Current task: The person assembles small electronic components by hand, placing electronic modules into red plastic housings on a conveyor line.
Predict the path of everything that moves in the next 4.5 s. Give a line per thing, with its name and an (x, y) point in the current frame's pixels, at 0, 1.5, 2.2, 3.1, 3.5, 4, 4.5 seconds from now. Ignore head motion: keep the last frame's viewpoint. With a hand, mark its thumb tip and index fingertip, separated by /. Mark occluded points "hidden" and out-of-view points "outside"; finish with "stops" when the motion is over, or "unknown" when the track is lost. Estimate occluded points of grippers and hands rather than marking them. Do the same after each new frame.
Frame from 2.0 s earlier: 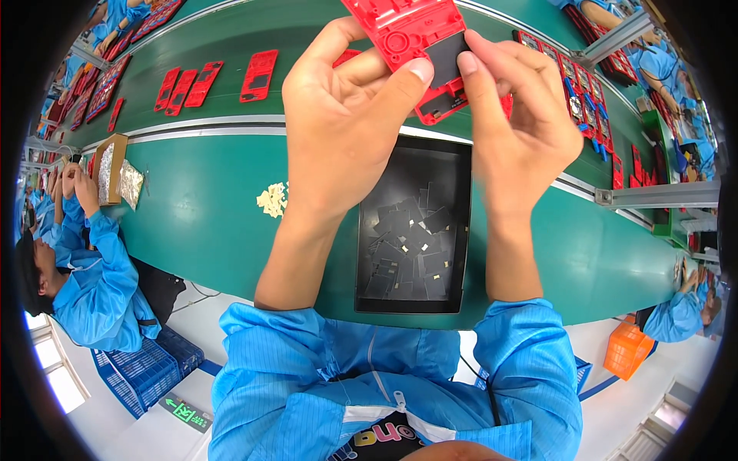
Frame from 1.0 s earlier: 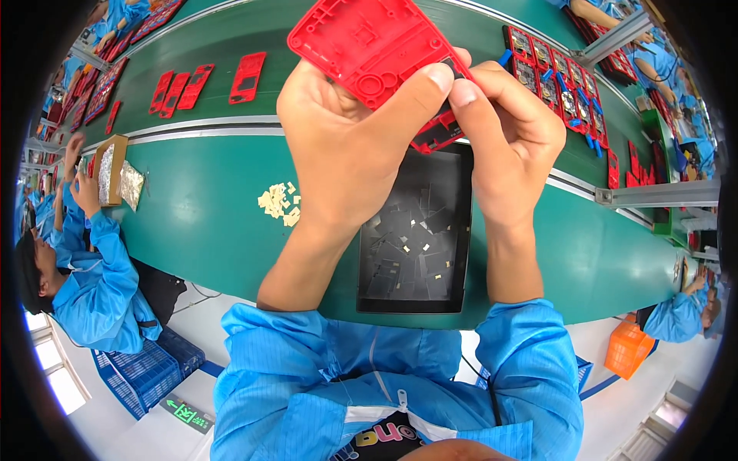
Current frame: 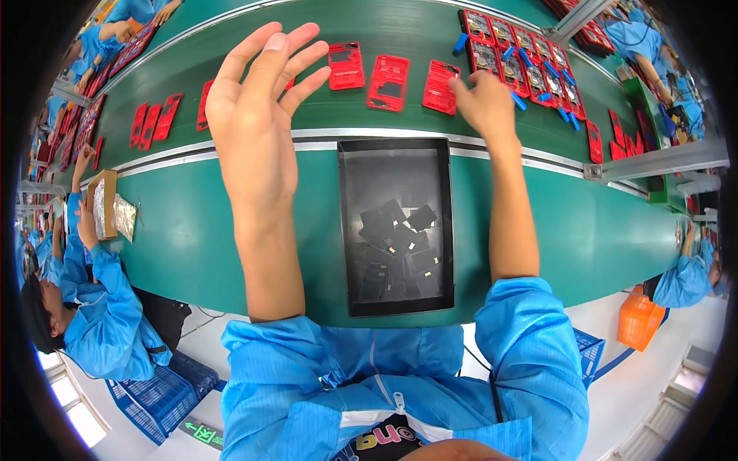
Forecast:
red plastic housing: (441, 86) (360, 65) (371, 72) (359, 55) (362, 51) (305, 63) (357, 42)
flat black electronic module: hidden (449, 166) (463, 49) (403, 55) (392, 60) (359, 81) (378, 54)
left hand: (276, 40)/(277, 31) (336, 58)/(357, 69) (372, 76)/(391, 67) (352, 62)/(356, 32) (360, 66)/(362, 34) (350, 67)/(342, 47) (338, 54)/(324, 38)
right hand: (445, 84)/(468, 84) (458, 172)/(452, 162) (474, 56)/(487, 22) (430, 57)/(432, 32) (416, 58)/(416, 41) (372, 81)/(380, 69) (395, 61)/(393, 75)

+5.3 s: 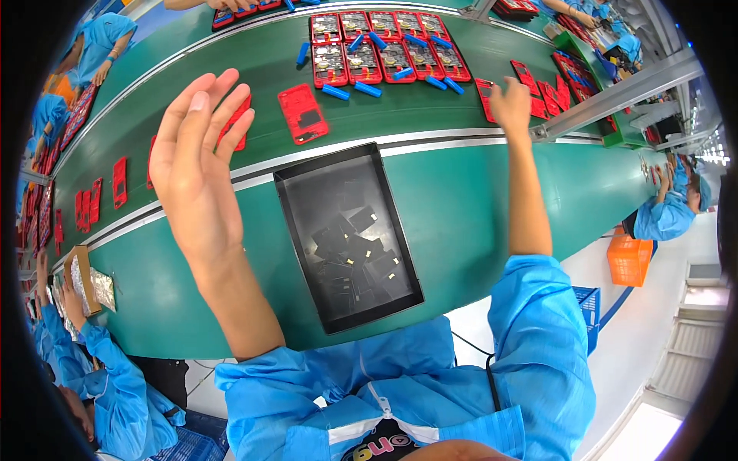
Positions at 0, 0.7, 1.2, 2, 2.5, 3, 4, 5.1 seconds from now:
red plastic housing: (488, 100) (395, 68) (273, 125) (311, 112) (255, 93) (252, 122) (254, 78) (253, 81)
flat black electronic module: hidden hidden hidden hidden (336, 202) (336, 113) (319, 82) (305, 84)
left hand: (193, 98)/(211, 80) (331, 100)/(355, 110) (245, 95)/(292, 78) (290, 113)/(280, 90) (260, 100)/(272, 87) (234, 98)/(269, 76) (268, 95)/(277, 66) (273, 99)/(276, 64)
right hand: (487, 86)/(498, 81) (434, 101)/(434, 85) (378, 225)/(357, 215) (371, 221)/(360, 212) (356, 213)/(355, 208) (342, 143)/(334, 109) (341, 75)/(336, 50) (335, 83)/(334, 54)

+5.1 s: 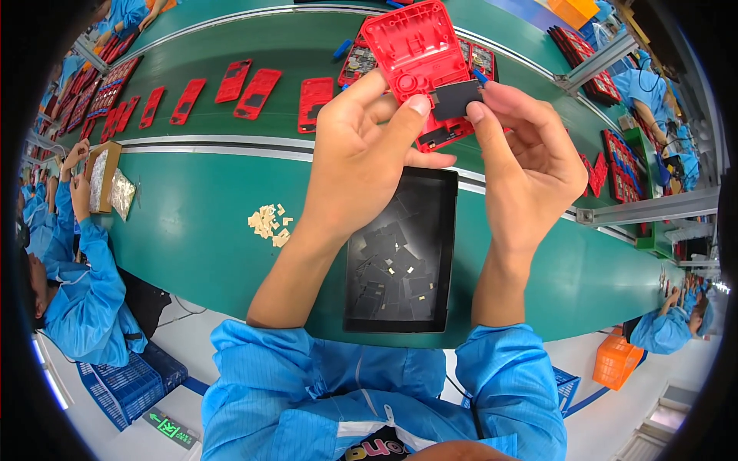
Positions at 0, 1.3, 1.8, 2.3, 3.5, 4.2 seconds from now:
red plastic housing: (422, 71) (424, 74) (419, 74) (414, 74) (352, 93) (341, 83)
flat black electronic module: (457, 99) (457, 102) (456, 103) (448, 104) (394, 133) hidden
right hand: (479, 111)/(494, 88) (475, 111)/(493, 81) (473, 113)/(490, 84) (465, 118)/(478, 95) (428, 140)/(458, 84) (409, 145)/(442, 96)

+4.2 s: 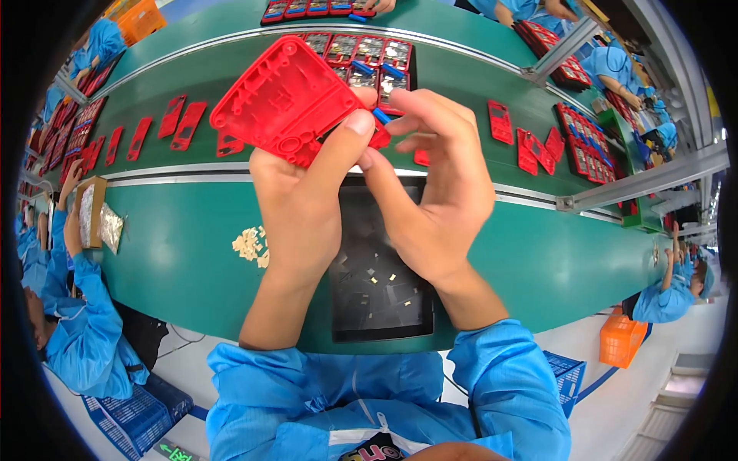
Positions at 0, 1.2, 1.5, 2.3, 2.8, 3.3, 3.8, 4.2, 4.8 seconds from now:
red plastic housing: (300, 106) (397, 99) (468, 98) (419, 146) stops
red plastic housing: (526, 153) (526, 153) (526, 153) (526, 153) (519, 148) (464, 162) (388, 127) (378, 123) (362, 101)
flat black electronic module: hidden (431, 110) (482, 102) (428, 148) (428, 148) (428, 148) (428, 148) hidden hidden
flat black electronic module: hidden hidden hidden hidden hidden hidden hidden (389, 220) (419, 142)
left hand: (355, 120)/(351, 92) (393, 132)/(378, 88) (378, 113)/(373, 87) (325, 103)/(352, 91) (330, 111)/(360, 103) (399, 107)/(404, 125) (351, 102)/(365, 96) (338, 106)/(377, 92) (344, 106)/(349, 77)
right hand: (367, 158)/(391, 107) (451, 113)/(448, 96) (491, 104)/(493, 96) (519, 152)/(528, 124) (489, 145)/(515, 141) (483, 154)/(488, 117) (398, 225)/(378, 208) (408, 222)/(397, 209) (431, 166)/(447, 143)

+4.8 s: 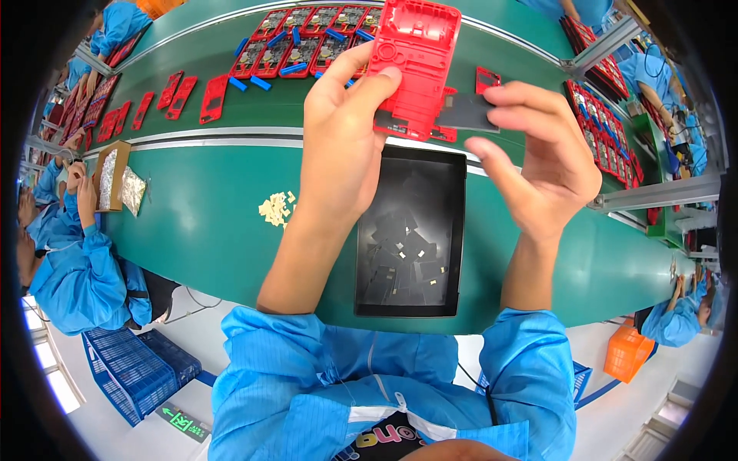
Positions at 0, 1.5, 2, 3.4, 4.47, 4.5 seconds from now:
red plastic housing: (412, 67) (460, 70) (461, 74) (408, 100) (403, 104) (403, 104)
flat black electronic module: (468, 113) (472, 91) (475, 91) (451, 134) (453, 146) (451, 146)
left hand: (394, 70)/(398, 43) (436, 88)/(419, 54) (442, 89)/(418, 55) (446, 103)/(442, 64) (436, 126)/(437, 89) (435, 123)/(437, 87)
right hand: (478, 139)/(496, 116) (497, 102)/(519, 80) (503, 104)/(523, 71) (456, 126)/(455, 112) (456, 147)/(455, 135) (456, 145)/(455, 135)

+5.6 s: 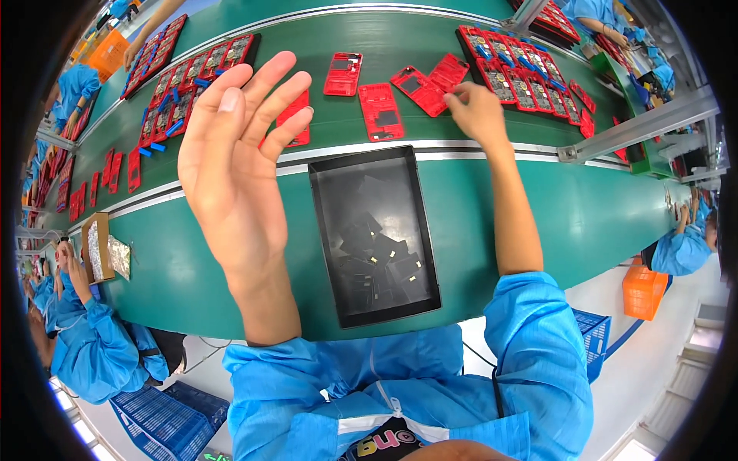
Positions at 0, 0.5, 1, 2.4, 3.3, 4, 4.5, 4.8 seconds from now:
red plastic housing: (447, 75) (436, 69) (272, 160) (239, 142) (295, 97) stops
flat black electronic module: hidden hidden hidden (403, 73) (357, 75) (348, 82) stops
left hand: (224, 93)/(248, 63) (271, 89)/(295, 69) (342, 92)/(347, 82) (347, 100)/(362, 81) (308, 88)/(311, 54) (315, 98)/(305, 49) stops
right hand: (447, 97)/(456, 93) (421, 74)/(460, 57) (381, 132)/(387, 69) (422, 56)/(413, 42) (382, 79)/(388, 41) (377, 82)/(381, 51) (376, 82)/(381, 40) (379, 86)/(385, 41)

